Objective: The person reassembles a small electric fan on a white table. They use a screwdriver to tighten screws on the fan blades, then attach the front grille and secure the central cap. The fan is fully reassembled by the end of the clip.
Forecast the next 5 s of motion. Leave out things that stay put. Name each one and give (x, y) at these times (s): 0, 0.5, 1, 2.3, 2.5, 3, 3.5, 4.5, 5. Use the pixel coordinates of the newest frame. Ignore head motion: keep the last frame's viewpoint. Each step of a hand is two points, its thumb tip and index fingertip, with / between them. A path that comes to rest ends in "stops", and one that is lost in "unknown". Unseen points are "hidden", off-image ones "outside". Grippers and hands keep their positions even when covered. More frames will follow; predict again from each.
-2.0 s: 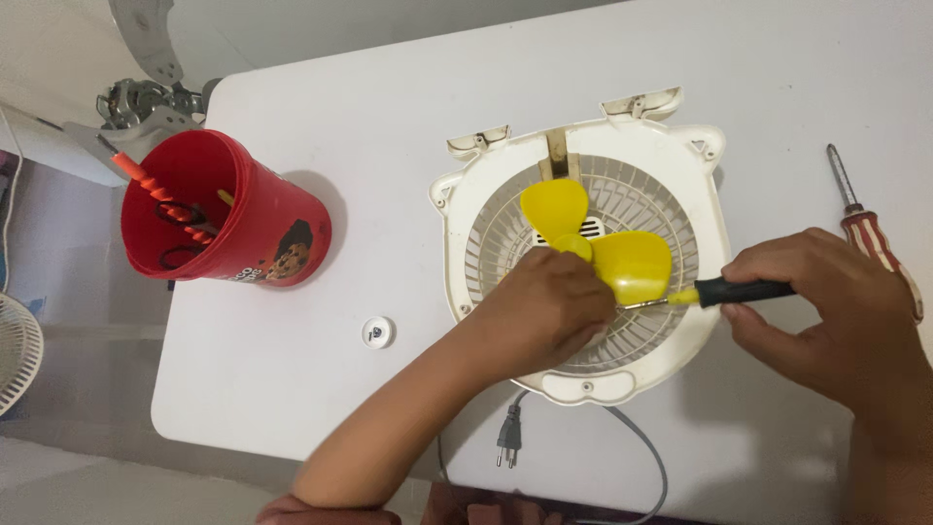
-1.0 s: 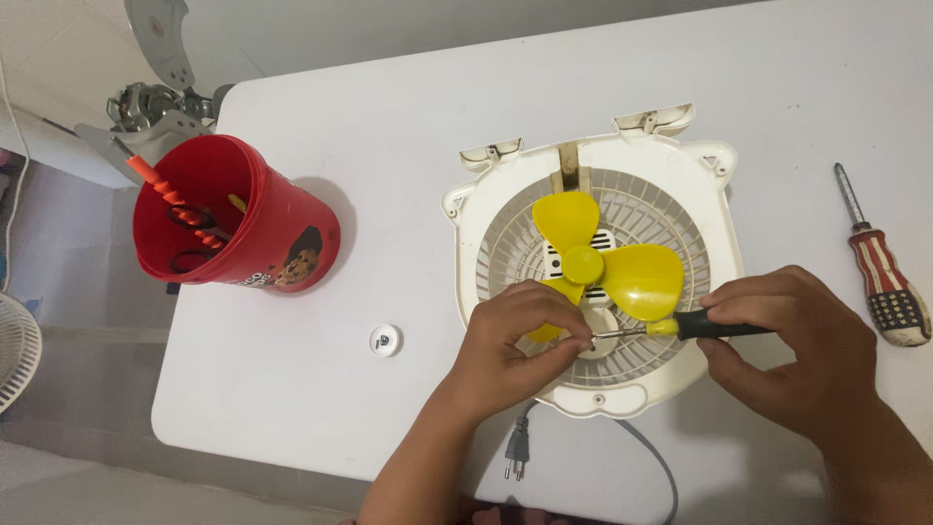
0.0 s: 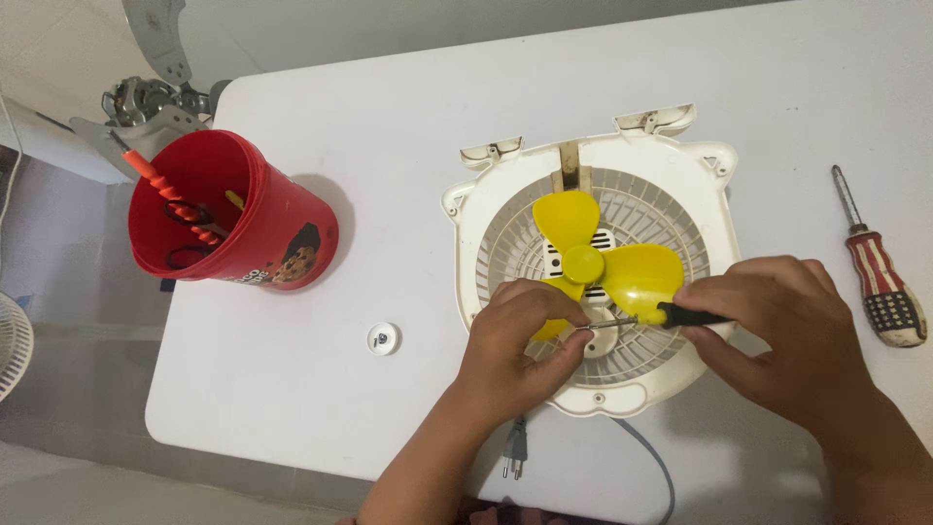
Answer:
black and yellow screwdriver: (671, 315) (677, 304) (665, 318) hidden hidden (627, 328) (741, 259) (758, 268) (732, 293)
small metal screw: (585, 328) (602, 331) (593, 346) (589, 348) (587, 346) (582, 340) hidden hidden hidden
left hand: (587, 337)/(576, 321) (558, 337)/(559, 296) (534, 326)/(537, 295) (541, 328)/(545, 295) (540, 329)/(546, 300) (545, 360)/(556, 338) (574, 342)/(569, 341) (594, 346)/(583, 350) (583, 345)/(589, 330)
right hand: (689, 337)/(691, 297) (701, 324)/(696, 283) (700, 330)/(682, 305) (649, 358)/(637, 347) (660, 368)/(669, 353) (665, 346)/(643, 322) (756, 267)/(768, 247) (772, 277)/(783, 253) (755, 310)/(786, 264)

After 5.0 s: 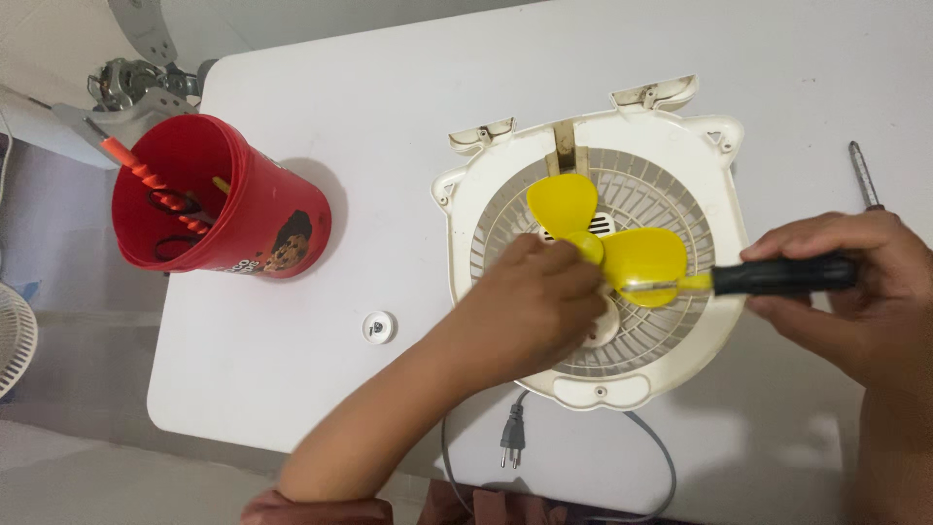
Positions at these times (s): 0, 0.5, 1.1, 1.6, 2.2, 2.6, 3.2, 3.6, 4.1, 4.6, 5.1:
black and yellow screwdriver: (735, 279) (612, 311) (614, 321) (614, 322) (612, 326) (611, 330) (599, 332) (591, 334) (600, 329) (612, 330) (612, 335)
left hand: (578, 335)/(584, 319) (588, 411)/(585, 372) (563, 377)/(573, 376) (567, 378)/(573, 376) (565, 378)/(574, 375) (564, 377)/(574, 374) (568, 378)/(577, 375) (571, 376)/(580, 372) (568, 376)/(580, 372) (561, 387)/(576, 360) (563, 371)/(577, 352)
right hand: (758, 296)/(792, 247) (619, 335)/(613, 282) (624, 343)/(616, 288) (623, 343)/(618, 291) (625, 349)/(615, 298) (626, 352)/(613, 302) (607, 355)/(580, 324) (606, 364)/(601, 324) (613, 353)/(621, 315) (622, 346)/(633, 317) (628, 346)/(618, 319)

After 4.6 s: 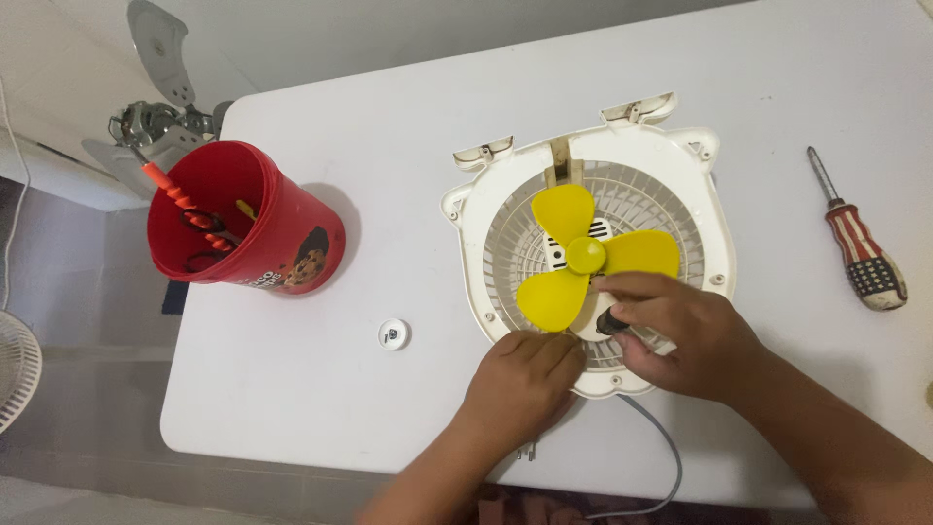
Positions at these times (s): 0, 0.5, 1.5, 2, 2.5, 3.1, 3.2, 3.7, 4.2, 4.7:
black and yellow screwdriver: (611, 322) (611, 327) (603, 324) (610, 326) (609, 328) (620, 345) (616, 342) (612, 333) (607, 323) (610, 318)
left hand: (566, 380)/(579, 353) (567, 367)/(579, 348) stops
right hand: (620, 338)/(629, 309) (626, 337)/(616, 311) (621, 351)/(616, 322) (605, 348)/(627, 311) (607, 358)/(627, 313) (616, 354)/(620, 336) (614, 353)/(588, 320) (606, 350)/(605, 339) (611, 343)/(604, 333) (613, 343)/(600, 326)

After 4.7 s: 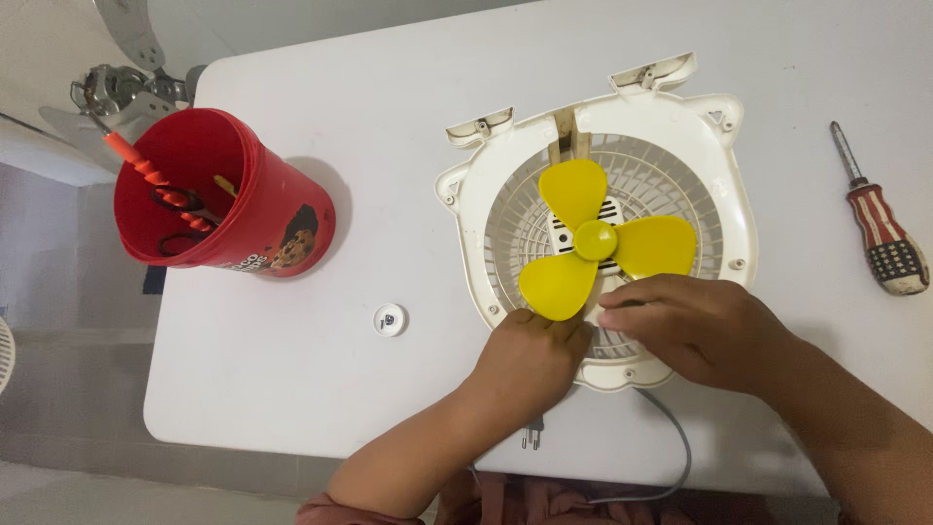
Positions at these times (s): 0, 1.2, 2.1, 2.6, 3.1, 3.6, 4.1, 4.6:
right hand: (627, 331)/(614, 313) (633, 335)/(630, 308) (629, 340)/(635, 313) (645, 340)/(635, 306) (628, 341)/(632, 308) (612, 348)/(631, 315) (619, 326)/(610, 272) (624, 333)/(633, 303)

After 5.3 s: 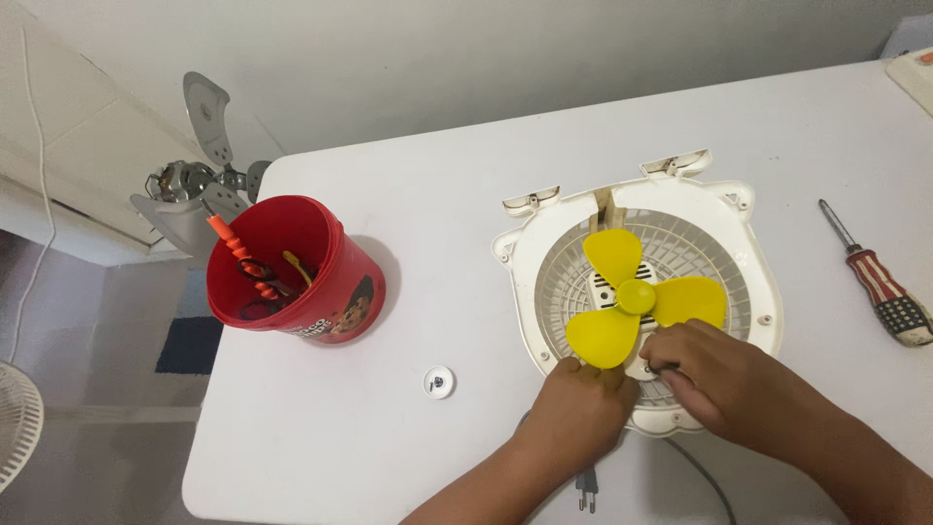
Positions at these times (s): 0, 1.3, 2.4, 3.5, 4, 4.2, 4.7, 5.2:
right hand: (668, 379)/(652, 354) (687, 365)/(692, 374) (683, 374)/(679, 369) (684, 379)/(686, 378) (686, 385)/(656, 355) (690, 371)/(682, 368) (677, 378)/(669, 370) (702, 371)/(693, 361)

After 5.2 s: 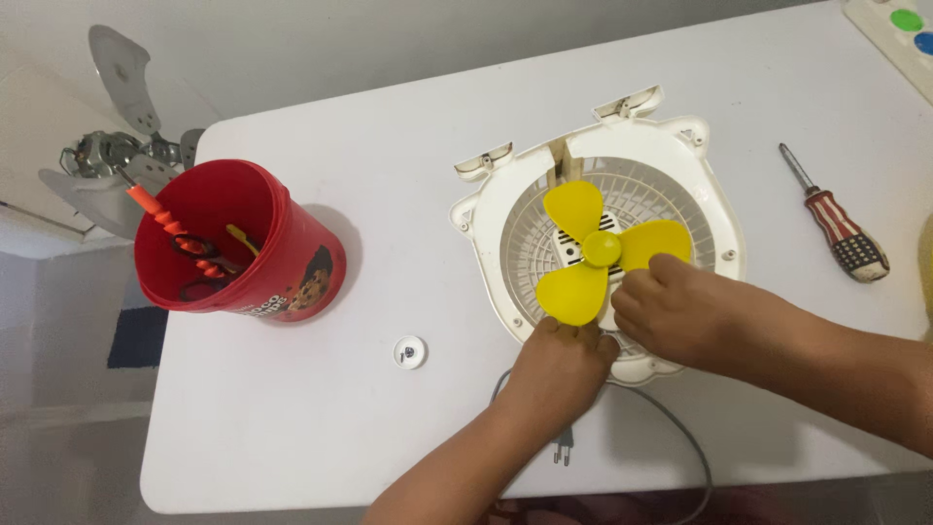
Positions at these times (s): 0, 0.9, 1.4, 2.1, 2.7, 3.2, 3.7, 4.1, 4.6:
right hand: (668, 317)/(659, 308) (663, 342)/(635, 327) (632, 343)/(631, 330) (653, 328)/(650, 309) (645, 316)/(631, 297) (657, 321)/(653, 312) (640, 327)/(628, 304) (645, 338)/(643, 316) (631, 313)/(632, 310)

